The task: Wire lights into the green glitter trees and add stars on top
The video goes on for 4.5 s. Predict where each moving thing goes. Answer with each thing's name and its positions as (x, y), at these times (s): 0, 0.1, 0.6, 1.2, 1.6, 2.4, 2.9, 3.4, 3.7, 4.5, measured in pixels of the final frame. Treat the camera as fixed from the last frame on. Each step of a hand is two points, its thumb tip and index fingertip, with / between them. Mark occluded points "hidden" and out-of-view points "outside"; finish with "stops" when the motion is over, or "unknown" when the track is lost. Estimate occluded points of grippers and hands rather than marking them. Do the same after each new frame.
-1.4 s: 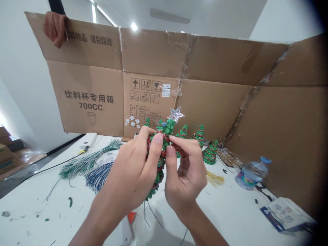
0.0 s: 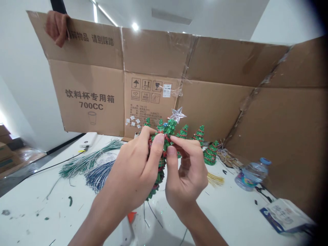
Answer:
right hand: (170, 150)/(171, 139) (170, 150)/(171, 139) (171, 150)/(170, 139) (171, 149)/(171, 139) (171, 150)/(170, 139) (171, 150)/(170, 139) (170, 150)/(170, 139) (170, 151)/(180, 134) (170, 150)/(171, 138) (171, 151)/(174, 137)

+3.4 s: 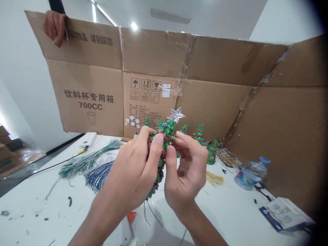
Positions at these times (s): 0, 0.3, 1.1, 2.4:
right hand: (170, 151)/(180, 134) (170, 150)/(170, 138) (170, 150)/(173, 137) (171, 150)/(170, 138)

